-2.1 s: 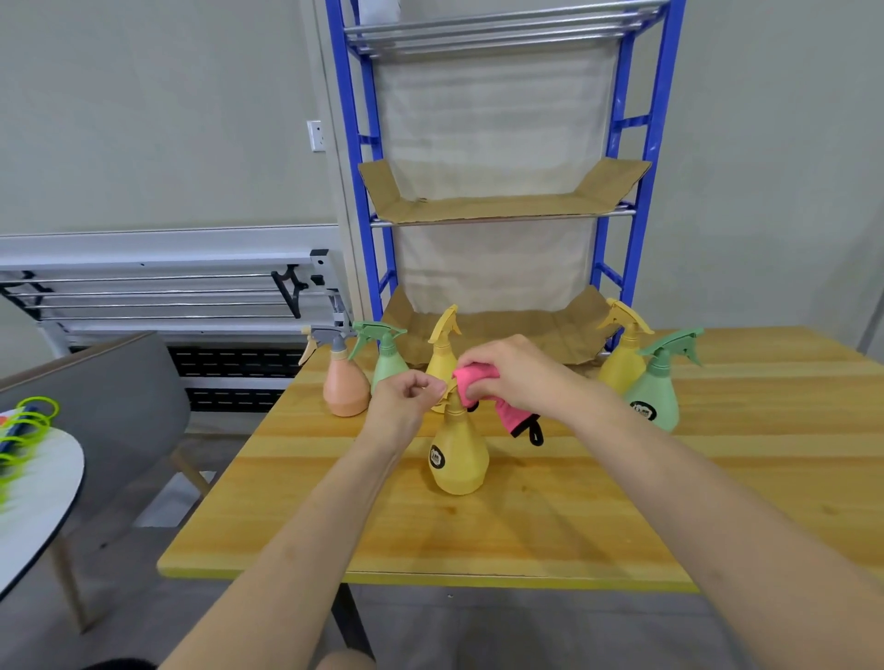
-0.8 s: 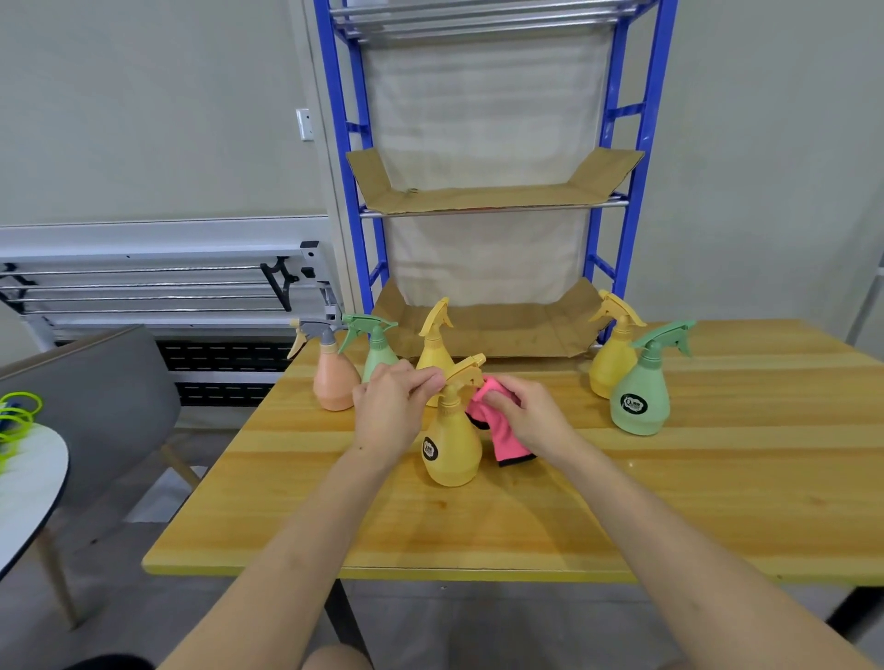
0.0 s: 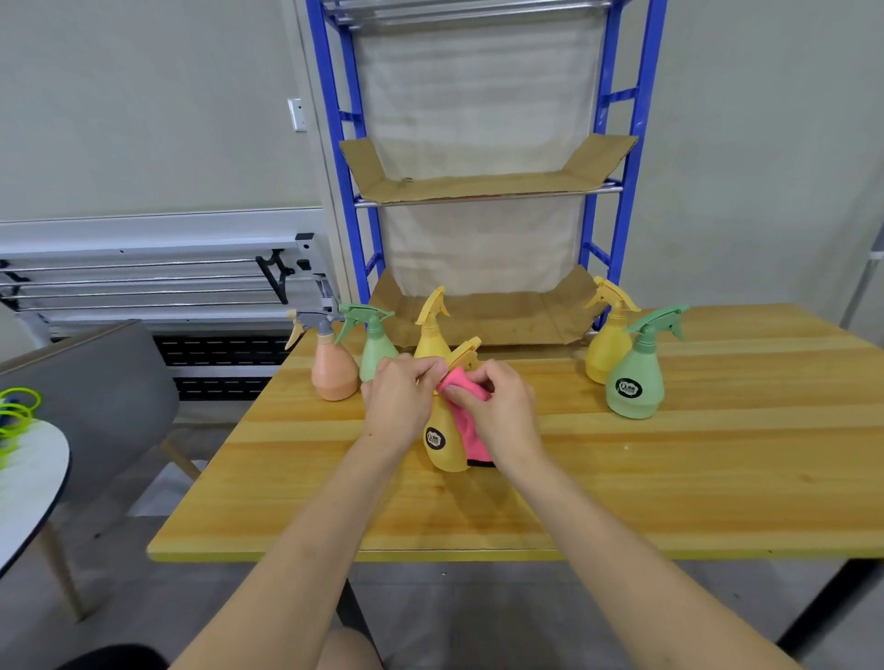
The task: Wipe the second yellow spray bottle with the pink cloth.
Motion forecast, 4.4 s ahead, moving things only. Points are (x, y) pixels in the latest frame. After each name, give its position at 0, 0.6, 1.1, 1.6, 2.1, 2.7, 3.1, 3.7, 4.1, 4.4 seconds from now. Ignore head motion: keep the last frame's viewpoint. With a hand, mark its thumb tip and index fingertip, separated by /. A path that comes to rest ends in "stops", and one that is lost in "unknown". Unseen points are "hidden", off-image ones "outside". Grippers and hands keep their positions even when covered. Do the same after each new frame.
pink cloth: (470, 416) (469, 421) (495, 440) (475, 411) (461, 409) (469, 421) (473, 430) (468, 428) (475, 445) (466, 435)
left hand: (439, 361)/(440, 385) (436, 362)/(440, 386) (432, 359)/(444, 371) (425, 399)/(427, 389) (451, 383)/(436, 388) (445, 384)/(433, 381) (444, 389)/(436, 380) (446, 390)/(439, 382) (449, 401)/(438, 383) (448, 407)/(449, 393)
right hand: (445, 390)/(467, 395) (445, 388)/(457, 392) (480, 400)/(482, 390) (477, 397)/(468, 383) (456, 406)/(457, 376) (460, 429)/(469, 393) (472, 411)/(459, 411) (466, 401)/(460, 379) (473, 441)/(476, 409) (464, 422)/(467, 378)

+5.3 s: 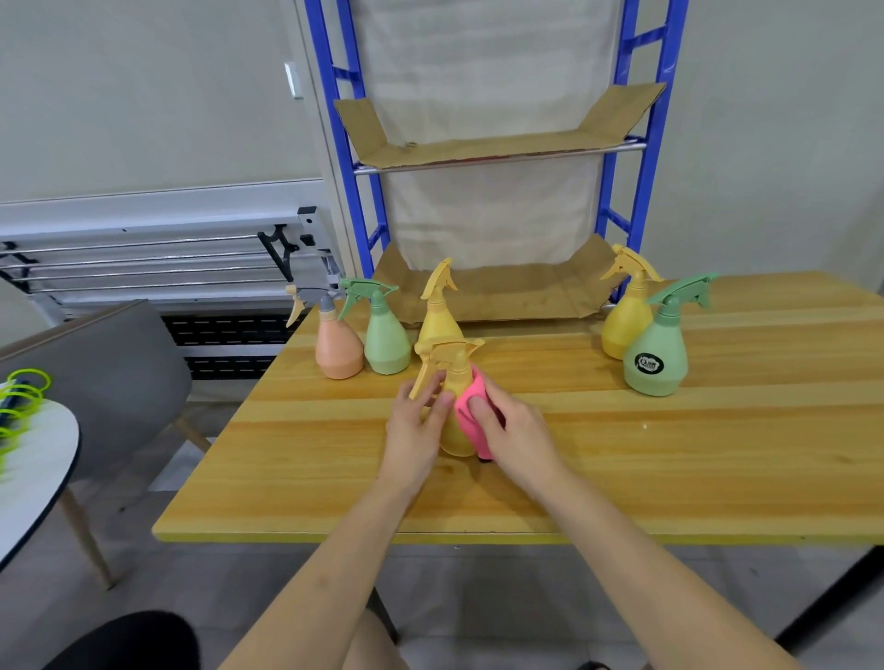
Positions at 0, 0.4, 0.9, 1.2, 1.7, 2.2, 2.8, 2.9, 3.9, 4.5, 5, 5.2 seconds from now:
yellow spray bottle: (454, 402) (457, 402) (455, 399) (454, 399) (454, 398) (451, 399) (459, 402) (459, 402) (459, 403) (468, 377) (467, 353) (487, 357)
pink cloth: (472, 414) (484, 432) (478, 418) (487, 433) (475, 416) (479, 418) (489, 428) (491, 430) (502, 443) (527, 409) (517, 385) (529, 397)
left hand: (450, 392)/(447, 367) (453, 396)/(445, 376) (446, 393)/(439, 369) (445, 398)/(441, 374) (451, 393)/(448, 375) (439, 391)/(437, 368) (453, 402)/(448, 370) (454, 400)/(449, 369) (464, 393)/(438, 367) (442, 349)/(463, 341) (443, 326)/(477, 322) (445, 315)/(482, 321)
right hand: (474, 395)/(473, 357) (484, 420)/(483, 375) (472, 404)/(472, 361) (479, 431)/(486, 390) (467, 407)/(469, 356) (475, 427)/(479, 373) (483, 416)/(479, 382) (486, 424)/(479, 396) (490, 445)/(499, 396) (524, 410)/(523, 375) (503, 410)/(515, 346) (536, 370)/(526, 330)

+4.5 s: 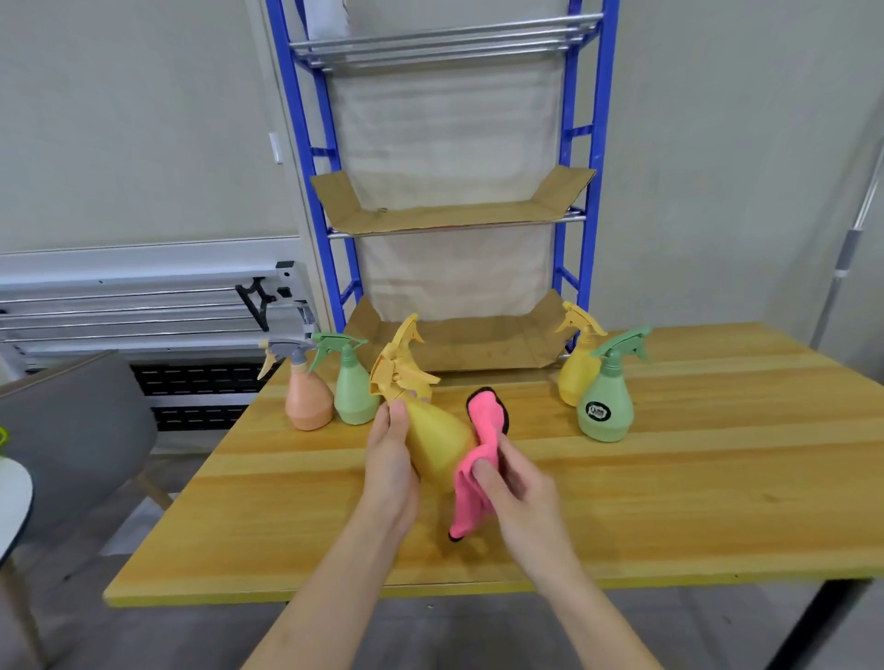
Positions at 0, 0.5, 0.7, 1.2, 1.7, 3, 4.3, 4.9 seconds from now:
yellow spray bottle: (427, 428) (426, 405) (442, 409) (452, 381) (466, 383) (458, 370) (478, 444) (512, 403)
pink cloth: (479, 459) (468, 436) (478, 447) (488, 419) (496, 438) (487, 412) (542, 469) (578, 448)
left hand: (402, 402)/(422, 394) (402, 381)/(433, 377) (403, 372)/(438, 376) (459, 356)/(452, 350) (448, 341)/(467, 348) (467, 347)/(474, 351) (481, 431)/(476, 424) (510, 405)/(490, 379)
right hand: (476, 459)/(476, 425) (455, 460)/(466, 400) (483, 422)/(475, 385) (485, 423)/(501, 380) (514, 402)/(512, 367) (486, 413)/(504, 368) (547, 442)/(547, 424) (590, 439)/(586, 400)

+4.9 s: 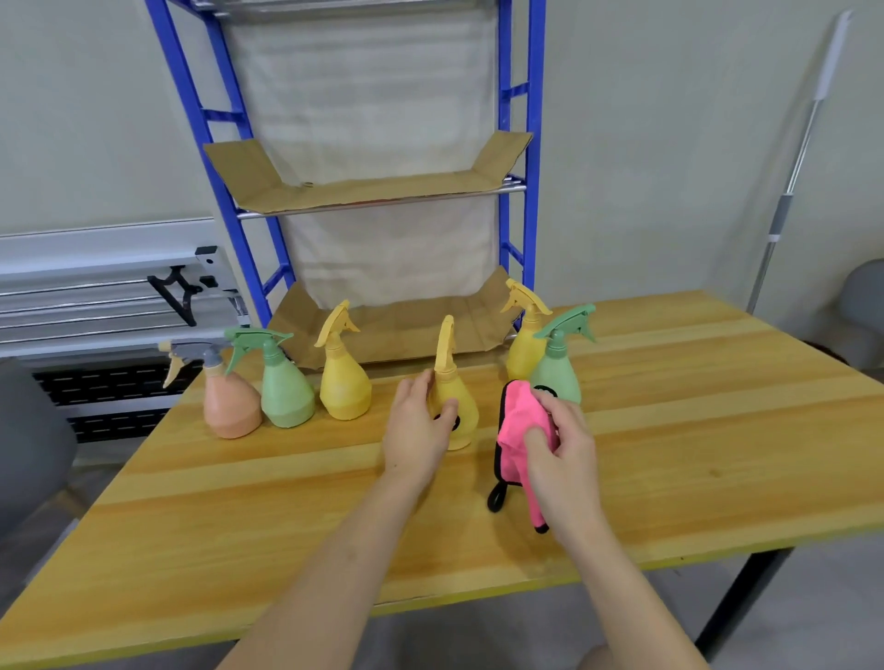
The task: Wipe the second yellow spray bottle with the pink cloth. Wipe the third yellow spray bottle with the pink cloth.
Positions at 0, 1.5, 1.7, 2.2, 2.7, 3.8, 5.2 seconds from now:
yellow spray bottle: (450, 397) (475, 349) stops
yellow spray bottle: (343, 370) (338, 368) (340, 369) (355, 404) (367, 440) (369, 442) (365, 459)
pink cloth: (521, 441) (403, 373) (399, 373) (409, 376) (374, 357) (403, 386) (395, 380)
left hand: (451, 397)/(430, 369) (333, 364)/(317, 352) (337, 349)/(324, 336) (361, 378)/(349, 370) (370, 413)/(359, 392) (370, 415)/(361, 404) (334, 382)/(336, 364)
right hand: (533, 430)/(528, 388) (415, 352)/(409, 338) (410, 351)/(402, 336) (417, 355)/(409, 340) (372, 341)/(357, 336) (391, 359)/(373, 363) (376, 344)/(370, 347)

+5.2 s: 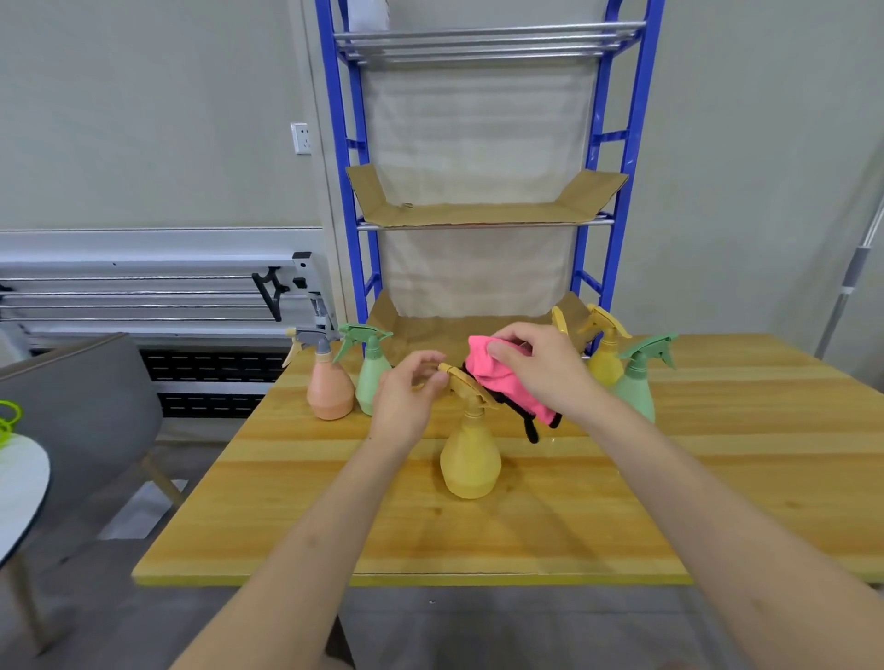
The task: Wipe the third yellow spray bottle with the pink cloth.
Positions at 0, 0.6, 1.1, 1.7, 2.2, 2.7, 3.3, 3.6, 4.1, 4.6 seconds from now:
pink cloth: (504, 377) (475, 396) (481, 402) (483, 401) (479, 402) (480, 403) (485, 403) (480, 404) (481, 399) (527, 411)
left hand: (445, 374)/(448, 359) (435, 386)/(440, 381) (439, 384)/(442, 383) (440, 382)/(439, 383) (440, 384)/(440, 386) (437, 385)/(439, 386) (437, 384)/(438, 384) (435, 385)/(439, 385) (438, 377)/(444, 377) (432, 373)/(444, 371)
right hand: (491, 343)/(483, 346) (455, 399)/(451, 385) (463, 399)/(441, 386) (471, 402)/(443, 379) (454, 418)/(447, 388) (460, 409)/(452, 385) (473, 409)/(458, 384) (456, 410)/(454, 389) (481, 404)/(464, 382) (521, 394)/(514, 388)

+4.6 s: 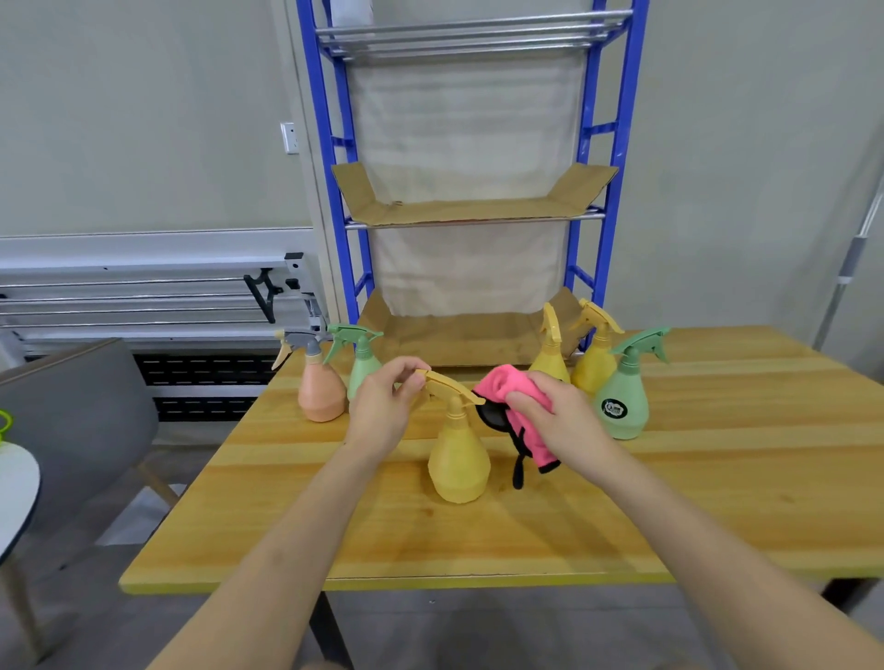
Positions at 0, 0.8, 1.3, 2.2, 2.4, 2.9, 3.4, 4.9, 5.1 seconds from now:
pink cloth: (517, 409) (509, 434) (534, 408) (488, 410) (489, 413) (489, 416) (471, 405) (499, 422) (503, 423)
left hand: (420, 372)/(432, 370) (435, 371)/(426, 359) (451, 390)/(462, 378) (455, 422)/(452, 397) (456, 422)/(445, 396) (456, 423)/(451, 399) (454, 425)/(448, 402) (465, 420)/(448, 375) (464, 418)/(450, 375)
right hand: (510, 392)/(503, 386) (486, 396)/(484, 411) (538, 367)/(526, 362) (456, 402)/(464, 367) (453, 403)/(464, 370) (458, 410)/(464, 378) (450, 414)/(463, 363) (479, 395)/(480, 392) (493, 406)/(487, 402)

